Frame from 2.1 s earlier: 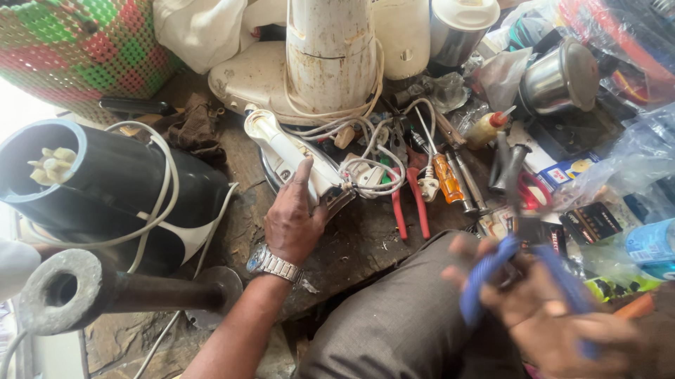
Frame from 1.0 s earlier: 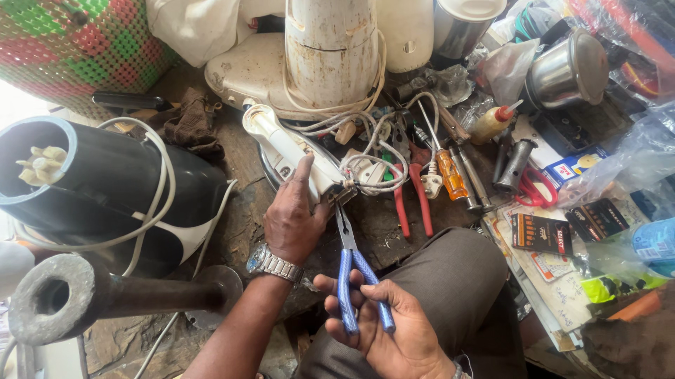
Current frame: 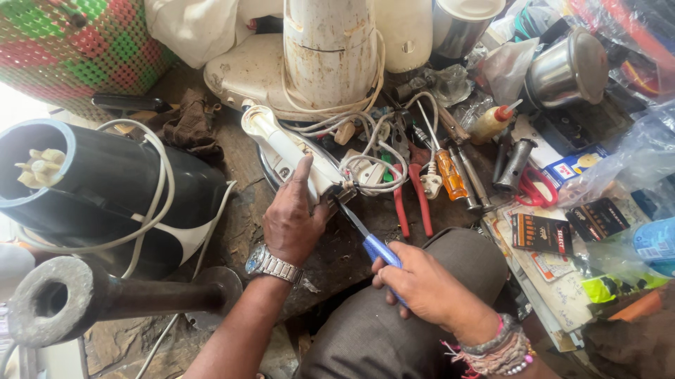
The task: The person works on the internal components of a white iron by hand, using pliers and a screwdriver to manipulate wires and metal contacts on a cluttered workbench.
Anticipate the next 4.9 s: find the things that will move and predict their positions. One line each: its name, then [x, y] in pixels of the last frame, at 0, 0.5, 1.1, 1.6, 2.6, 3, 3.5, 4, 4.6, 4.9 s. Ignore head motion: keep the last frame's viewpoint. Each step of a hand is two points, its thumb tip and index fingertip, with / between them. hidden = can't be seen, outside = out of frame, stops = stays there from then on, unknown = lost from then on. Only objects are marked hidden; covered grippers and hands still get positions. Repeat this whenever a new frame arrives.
blue-handled needle-nose pliers: [373, 244] [374, 237] [390, 246] [386, 238] [380, 205] [433, 230] [369, 258] [361, 248] [371, 249] [379, 248]
right hand: [384, 273]/[378, 271] [388, 263]/[398, 258] [404, 277]/[400, 273] [403, 274]/[399, 242] [408, 223]/[411, 218] [457, 265]/[448, 236] [390, 282]/[368, 284] [383, 264]/[361, 269] [376, 264]/[373, 271] [385, 264]/[382, 271]

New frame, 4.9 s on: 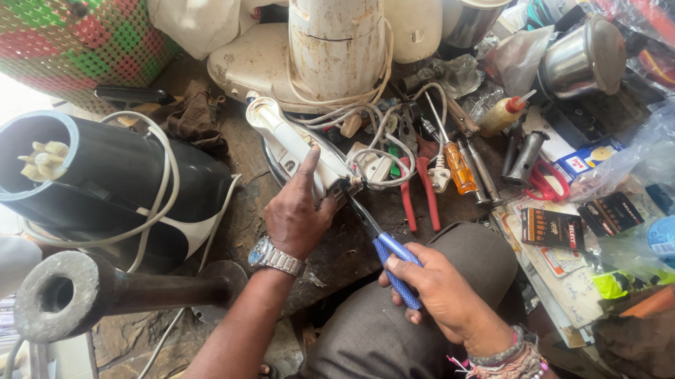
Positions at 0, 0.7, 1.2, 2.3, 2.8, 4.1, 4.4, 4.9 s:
blue-handled needle-nose pliers: [384, 244] [404, 244] [413, 240] [415, 226] stops
left hand: [331, 195]/[312, 145] [331, 197]/[315, 147] [331, 196]/[316, 146] [327, 206]/[313, 146] [325, 211]/[312, 147] stops
right hand: [391, 260]/[387, 267] [419, 277]/[419, 258] [449, 271]/[425, 239] [340, 192]/[341, 195] [344, 195]/[346, 193] [331, 194]/[337, 197] [341, 198]/[346, 197] [336, 195]/[336, 197]

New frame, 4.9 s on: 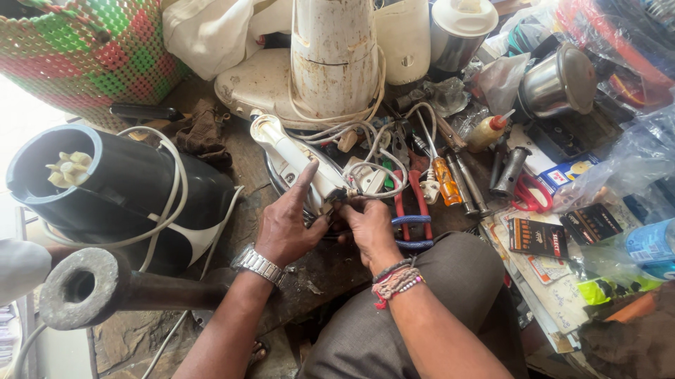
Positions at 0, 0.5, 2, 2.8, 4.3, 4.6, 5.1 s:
left hand: [324, 219]/[312, 158] [329, 214]/[332, 183] [335, 205]/[339, 199] [337, 205]/[339, 198] [339, 207]/[344, 199] stops
right hand: [336, 202]/[336, 204] [345, 204]/[350, 201] [356, 201]/[353, 218] [357, 194]/[360, 213] [352, 203]/[362, 209] [348, 204]/[358, 199] [352, 198]/[362, 207]

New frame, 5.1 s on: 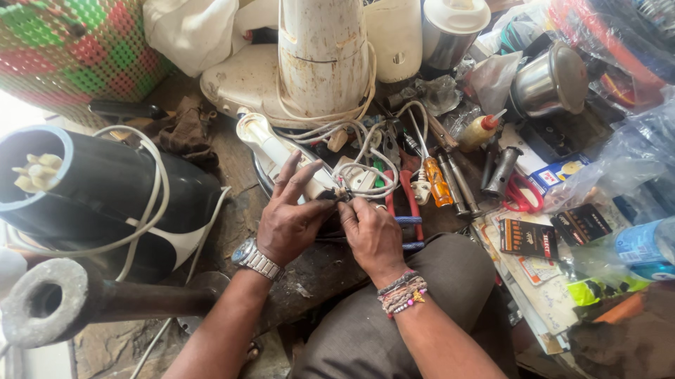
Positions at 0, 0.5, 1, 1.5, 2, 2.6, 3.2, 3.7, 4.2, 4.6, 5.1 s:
left hand: [327, 212]/[332, 205] [314, 212]/[275, 168] [314, 217]/[300, 169] [316, 210]/[300, 169] [306, 214]/[299, 166] [312, 211]/[303, 163] [317, 206]/[304, 161] [316, 206]/[303, 162] [314, 204]/[302, 159] [316, 207]/[302, 159] [313, 211]/[304, 154]
right hand: [340, 205]/[350, 214] [337, 216]/[338, 212] [329, 210]/[333, 205] [330, 205]/[337, 203] [328, 208]/[334, 205] [328, 203]/[336, 200] [331, 203]/[337, 200] [332, 209]/[331, 198] stops

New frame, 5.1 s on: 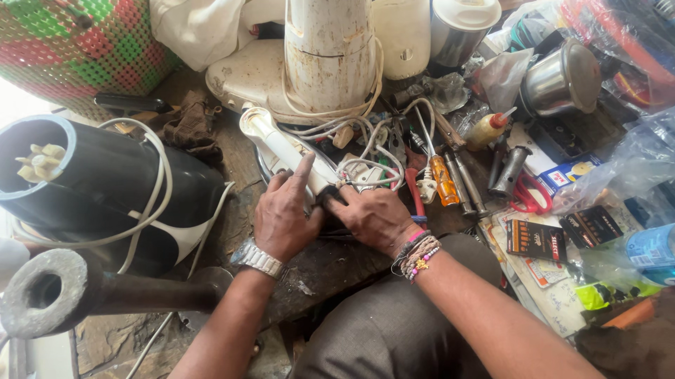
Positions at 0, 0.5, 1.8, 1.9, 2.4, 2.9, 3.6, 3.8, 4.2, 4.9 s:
blue-handled needle-nose pliers: [419, 220] [419, 220] [419, 220] [419, 220] [419, 220] [419, 220] [419, 220] [419, 220] [419, 220] [369, 231]
right hand: [342, 203]/[333, 199] [332, 210]/[336, 210] [348, 210]/[347, 199] [348, 210]/[343, 196] [343, 196]/[340, 187] [343, 203]/[341, 196] [335, 208]/[339, 196] [335, 206]/[341, 194] [336, 206]/[344, 199] [396, 240]/[393, 210]

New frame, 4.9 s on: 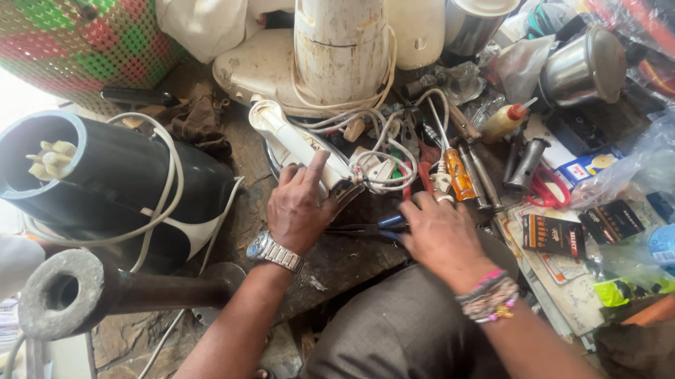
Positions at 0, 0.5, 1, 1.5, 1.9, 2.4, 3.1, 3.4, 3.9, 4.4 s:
blue-handled needle-nose pliers: [384, 227] [390, 226] [425, 263] [396, 243] [395, 239] [393, 234] [397, 236] [396, 234] [400, 222] [402, 227]
right hand: [406, 235]/[403, 204] [417, 234]/[402, 211] [443, 302]/[428, 288] [412, 280]/[417, 272] [410, 275]/[412, 258] [408, 271]/[409, 253] [415, 271]/[413, 251] [415, 271]/[411, 250] [418, 257]/[413, 234] [424, 265]/[416, 241]

